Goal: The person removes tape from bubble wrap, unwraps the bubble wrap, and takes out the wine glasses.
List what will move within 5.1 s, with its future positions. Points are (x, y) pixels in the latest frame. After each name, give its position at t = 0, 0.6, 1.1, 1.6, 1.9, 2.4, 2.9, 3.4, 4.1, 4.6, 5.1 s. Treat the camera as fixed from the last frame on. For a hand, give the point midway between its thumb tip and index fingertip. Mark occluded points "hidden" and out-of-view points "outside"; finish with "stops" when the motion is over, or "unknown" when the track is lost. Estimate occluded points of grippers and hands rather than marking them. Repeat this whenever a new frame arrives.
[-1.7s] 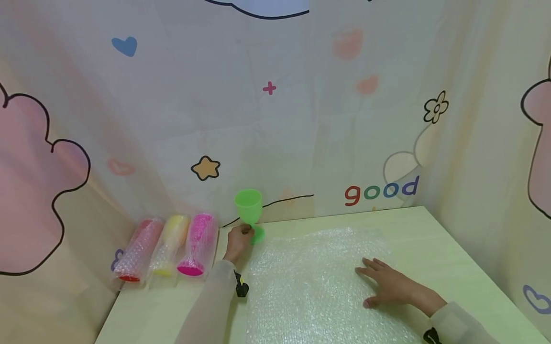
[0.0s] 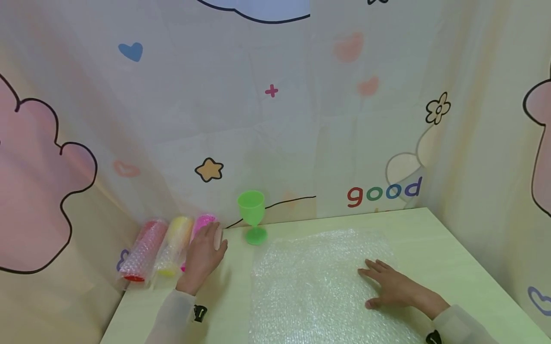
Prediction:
pink plastic wine glass: (199, 231) (205, 244) (205, 244) (209, 245) (210, 246) (208, 245) (206, 241) (211, 243) (251, 245) (283, 252) (299, 264)
clear bubble wrap sheet: (201, 228) (208, 246) (209, 246) (212, 247) (213, 249) (211, 248) (209, 246) (211, 248) (247, 252) (285, 259) (302, 269)
left hand: (229, 227) (213, 229) (211, 231) (217, 234) (216, 235) (214, 234) (211, 234) (218, 237) (257, 239) (282, 241) (297, 249)

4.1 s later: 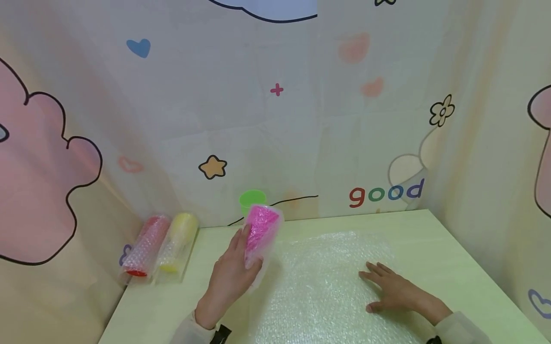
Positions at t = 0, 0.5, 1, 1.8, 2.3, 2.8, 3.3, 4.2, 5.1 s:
pink plastic wine glass: (258, 241) (286, 249) (302, 261) (310, 271) (310, 272) stops
clear bubble wrap sheet: (262, 245) (289, 254) (305, 266) (314, 276) (314, 276) (312, 276) (315, 277) stops
left hand: (259, 237) (285, 239) (299, 248) (308, 256) (306, 254) (307, 259) (309, 263) (318, 270) (318, 271)

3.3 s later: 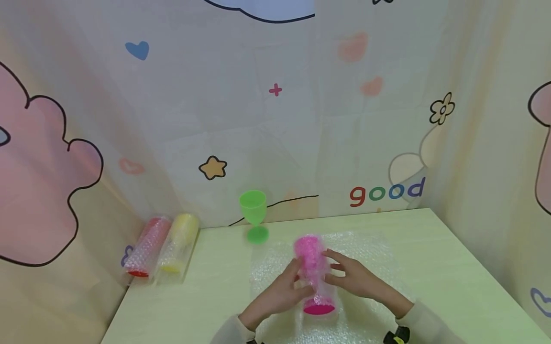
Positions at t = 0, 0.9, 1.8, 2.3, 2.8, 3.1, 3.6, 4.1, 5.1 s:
clear bubble wrap sheet: (315, 277) (316, 279) (315, 280) (314, 280) (315, 280) (317, 280) (318, 281) (320, 285) (326, 285)
left hand: (309, 262) (318, 270) (318, 271) (317, 271) (315, 271) (314, 264) (314, 260) (315, 261) (314, 264)
right hand: (320, 258) (318, 266) (320, 268) (322, 273) (323, 267) (321, 248) (317, 245) (320, 244) (327, 239)

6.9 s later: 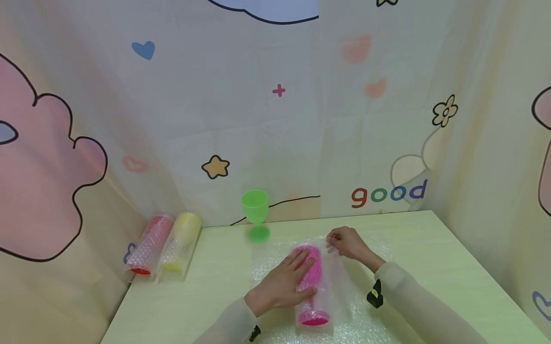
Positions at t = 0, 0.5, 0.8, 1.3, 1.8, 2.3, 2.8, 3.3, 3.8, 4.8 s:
pink plastic wine glass: (312, 282) (311, 282) (309, 282) (305, 283) (303, 283) (300, 283) (300, 284) (309, 287) (313, 287) (302, 287)
left hand: (315, 265) (320, 260) (325, 264) (318, 264) (312, 264) (308, 263) (307, 265) (311, 267) (321, 265) (313, 276)
right hand: (327, 236) (316, 234) (315, 236) (327, 232) (332, 236) (339, 236) (344, 246) (352, 248) (337, 265) (334, 281)

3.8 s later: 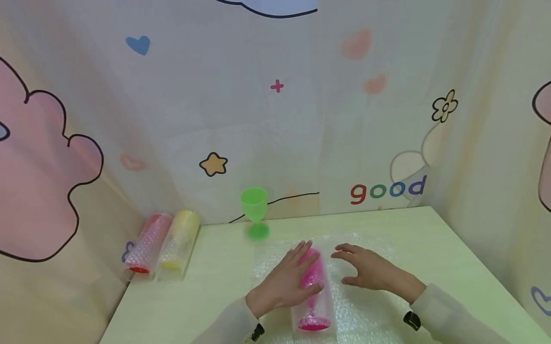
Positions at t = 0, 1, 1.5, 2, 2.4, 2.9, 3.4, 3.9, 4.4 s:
pink plastic wine glass: (313, 285) (302, 285) (295, 285) (296, 284) (293, 283) (285, 285) (273, 285) stops
clear bubble wrap sheet: (335, 287) (330, 287) (325, 286) (325, 285) (326, 285) (320, 285) (314, 285) stops
left hand: (320, 262) (312, 273) (296, 272) (305, 263) (316, 268) (295, 268) (275, 268) (267, 269) (285, 263)
right hand: (337, 262) (334, 277) stops

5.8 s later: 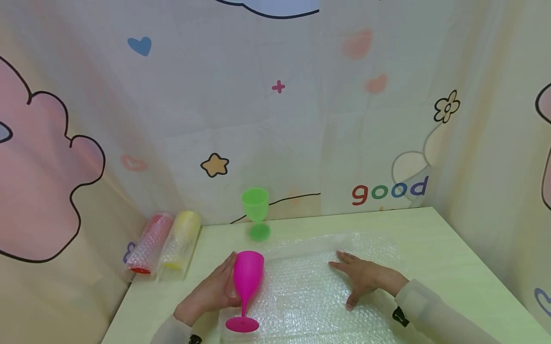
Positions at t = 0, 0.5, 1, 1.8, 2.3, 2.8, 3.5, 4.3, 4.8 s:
pink plastic wine glass: (247, 286) (243, 286) (243, 286) (243, 286) (243, 286) (243, 286) (241, 287) (244, 288) (242, 273)
left hand: (246, 270) (241, 272) (235, 277) (237, 277) (236, 280) (234, 282) (240, 294) (247, 304) (247, 291)

